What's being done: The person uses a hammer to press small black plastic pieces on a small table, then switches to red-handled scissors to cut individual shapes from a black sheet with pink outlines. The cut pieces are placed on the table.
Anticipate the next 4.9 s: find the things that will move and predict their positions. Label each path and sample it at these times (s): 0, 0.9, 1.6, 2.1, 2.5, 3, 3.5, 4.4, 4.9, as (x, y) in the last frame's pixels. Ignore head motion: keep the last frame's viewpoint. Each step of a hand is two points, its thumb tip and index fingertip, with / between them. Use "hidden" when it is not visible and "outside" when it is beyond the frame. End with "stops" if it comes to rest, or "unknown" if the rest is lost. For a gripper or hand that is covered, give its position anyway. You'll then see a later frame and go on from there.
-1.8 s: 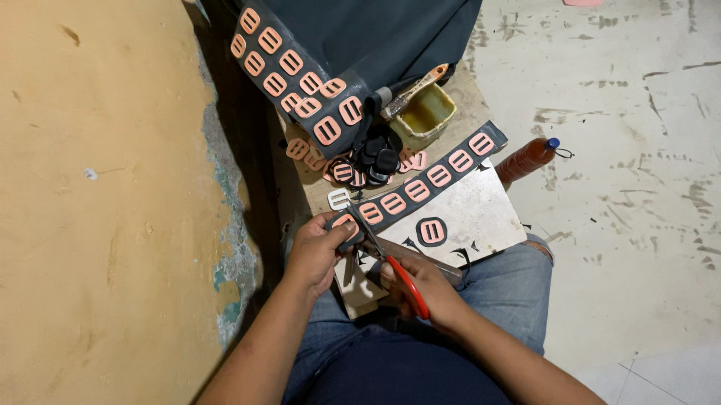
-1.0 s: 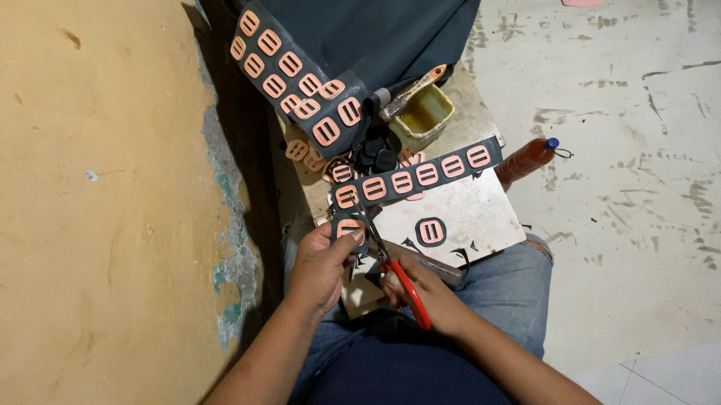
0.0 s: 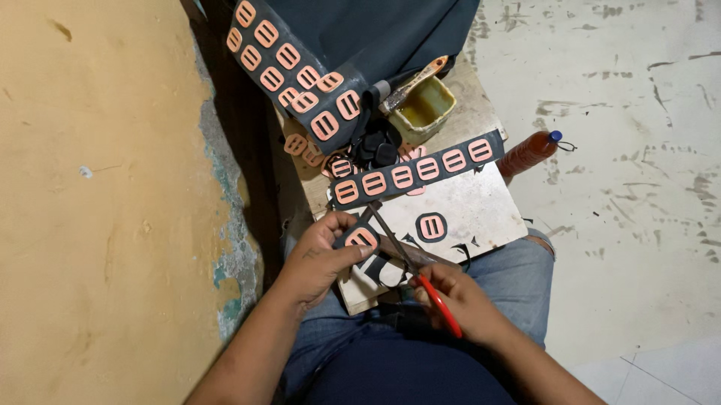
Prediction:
red-handled scissors: (417, 276) (414, 276) (432, 286) (422, 248) (410, 265) (419, 271) (430, 282) (423, 278) (419, 276)
black cut piece with pink buckle: (360, 241) (368, 248) (366, 259) (384, 256) (371, 225) (375, 231) (378, 242) (380, 229) (378, 238)
left hand: (365, 247)/(363, 229) (376, 251)/(382, 245) (373, 268)/(375, 255) (388, 256)/(393, 252) (378, 225)/(385, 221) (381, 231)/(390, 227) (385, 243)/(396, 239) (391, 231)/(393, 226) (394, 243)/(394, 241)
right hand: (417, 292)/(413, 287) (412, 292)/(403, 279) (434, 302)/(429, 297) (402, 274)/(407, 258) (406, 285)/(395, 259) (413, 284)/(405, 276) (433, 301)/(425, 290) (422, 296)/(409, 282) (418, 294)/(403, 277)

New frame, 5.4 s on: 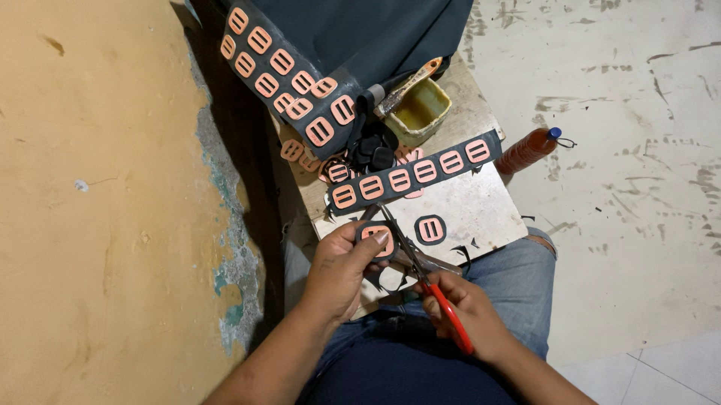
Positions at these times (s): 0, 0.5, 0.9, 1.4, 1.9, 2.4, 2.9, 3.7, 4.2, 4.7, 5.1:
red-handled scissors: (426, 283) (420, 281) (430, 286) (438, 253) (453, 265) (457, 270) (408, 294) (439, 274) (427, 270) (427, 270) (416, 278)
black strip with a row of pink buckles: (412, 175) (412, 175) (412, 175) (412, 175) (412, 175) (412, 175) (412, 175) (412, 175) (412, 175) (412, 175) (398, 184)
black cut piece with pink buckle: (376, 240) (377, 250) (377, 254) (396, 265) (401, 279) (431, 228) stops
left hand: (384, 238)/(389, 233) (386, 246)/(390, 247) (386, 250)/(391, 249) (400, 257)/(397, 254) (410, 276)/(405, 269) (426, 221)/(427, 233) (305, 199)/(317, 195) (359, 213)/(348, 186) (330, 206)/(334, 189) (332, 223)/(319, 200) (342, 212)/(333, 202)
right hand: (426, 300)/(416, 292) (420, 295)/(410, 285) (435, 299)/(427, 299) (412, 285)/(423, 256) (430, 296)/(436, 278) (451, 288)/(434, 283) (418, 310)/(401, 310) (420, 302)/(422, 289) (422, 289)/(414, 281) (422, 288)/(416, 282) (418, 292)/(407, 288)

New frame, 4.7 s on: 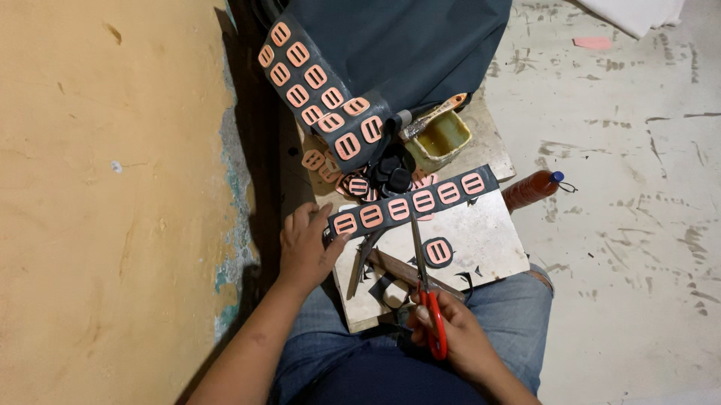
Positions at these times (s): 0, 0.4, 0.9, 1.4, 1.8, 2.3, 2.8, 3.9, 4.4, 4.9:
red-handled scissors: (427, 292) (416, 300) (391, 279) (385, 278) (388, 281) (391, 283) (394, 283) (413, 303) (413, 302) (421, 305)
black cut piece with pink buckle: hidden (344, 222) (349, 231) (346, 242) (346, 245) (354, 254) (360, 258) (372, 267) (374, 278) (372, 276)
left hand: (340, 235)/(330, 211) (351, 225)/(344, 214) (354, 232)/(348, 217) (351, 243)/(346, 230) (349, 246)/(344, 234) (358, 256)/(362, 250) (365, 259)/(369, 255) (374, 270)/(378, 256) (378, 278)/(384, 266) (371, 277)/(385, 267)
right hand: (421, 310)/(414, 304) (417, 313)/(406, 309) (392, 286)/(384, 300) (382, 286)/(381, 302) (385, 292)/(385, 306) (388, 297)/(379, 293) (392, 295)/(388, 301) (415, 316)/(402, 303) (411, 320)/(403, 303) (419, 321)/(410, 316)

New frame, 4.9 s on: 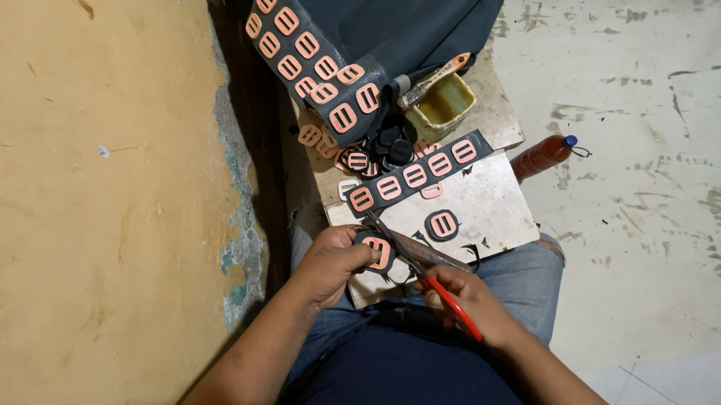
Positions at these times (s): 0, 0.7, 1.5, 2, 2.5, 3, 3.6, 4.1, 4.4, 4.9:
red-handled scissors: (427, 279) (447, 247) (416, 270) (419, 269) (430, 279) (429, 280) (421, 268) (431, 276) (446, 249) (472, 226)
black cut piece with pink buckle: (375, 252) (397, 276) (383, 237) (384, 239) (377, 245) (375, 230) (384, 240) (376, 244) (416, 265) (431, 259)
left hand: (375, 253)/(388, 243) (411, 288)/(412, 280) (383, 234)/(395, 234) (385, 237)/(397, 236) (382, 243)/(395, 238) (379, 227)/(384, 220) (391, 238)/(397, 232) (386, 242)/(390, 238) (417, 264)/(419, 256) (365, 213)/(356, 184)
right hand: (425, 294)/(416, 290) (417, 275)/(430, 254) (412, 283)/(403, 270) (417, 283)/(403, 271) (433, 301)/(424, 289) (428, 298)/(420, 288) (419, 282)/(406, 273) (432, 291)/(425, 289) (425, 283)/(430, 260) (457, 240)/(467, 233)

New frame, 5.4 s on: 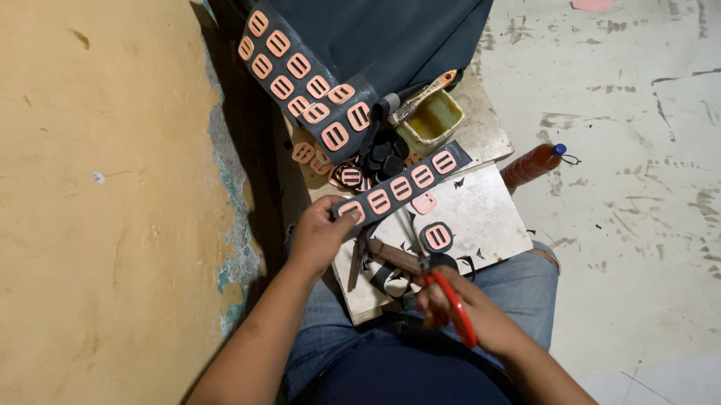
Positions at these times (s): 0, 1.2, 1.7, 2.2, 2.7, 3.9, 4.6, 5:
red-handled scissors: (437, 281) (392, 267) (394, 271) (398, 312) (422, 274) (432, 282) (432, 286) (444, 290)
black strip with a row of pink buckles: (401, 188) (395, 207) stops
black cut piece with pink buckle: (350, 213) (348, 234) (343, 231) (356, 220) (374, 233) (382, 249) (383, 259) (381, 266)
left hand: (357, 215)/(352, 207) (351, 233)/(353, 225) (347, 229)/(351, 218) (360, 216)/(364, 210) (378, 235)/(384, 233) (385, 251)/(386, 234) (385, 259)/(395, 251) (384, 270)/(394, 259)
right hand: (429, 287)/(420, 287) (391, 276)/(390, 290) (395, 277)/(390, 294) (411, 340)/(419, 308) (419, 288)/(408, 279) (431, 298)/(424, 290) (426, 303)/(422, 296) (447, 309)/(443, 304)

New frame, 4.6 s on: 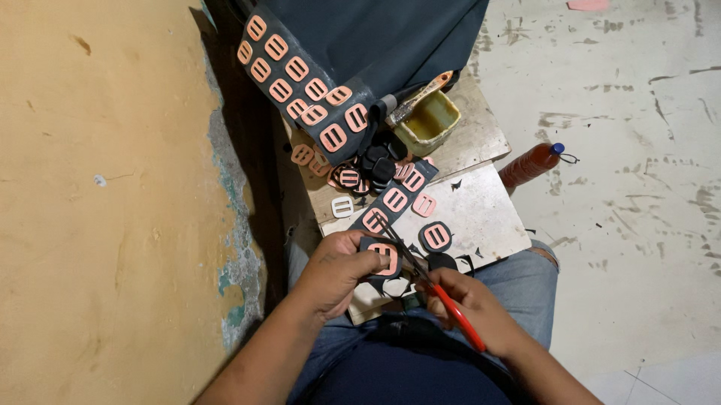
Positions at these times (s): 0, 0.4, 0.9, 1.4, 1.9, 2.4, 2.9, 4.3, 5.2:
red-handled scissors: (431, 285) (444, 289) (439, 254) (417, 281) (420, 281) (436, 290) (435, 286) (439, 290) (447, 279)
black cut piece with pink buckle: (382, 259) (380, 265) (399, 269) (381, 246) (379, 246) (381, 255) (379, 245) (376, 252) (386, 259)
left hand: (385, 258)/(395, 251) (384, 269)/(393, 258) (403, 271)/(407, 262) (384, 243)/(392, 242) (384, 245)/(392, 241) (386, 254)/(395, 249) (386, 245)/(386, 235) (383, 253)/(393, 242) (394, 257)/(393, 244)
right hand: (426, 302)/(422, 295) (447, 308)/(443, 303) (412, 291)/(418, 269) (411, 294)/(397, 270) (419, 295)/(408, 290) (436, 304)/(427, 300) (433, 302)/(425, 294) (444, 308)/(433, 303) (436, 301)/(433, 283)

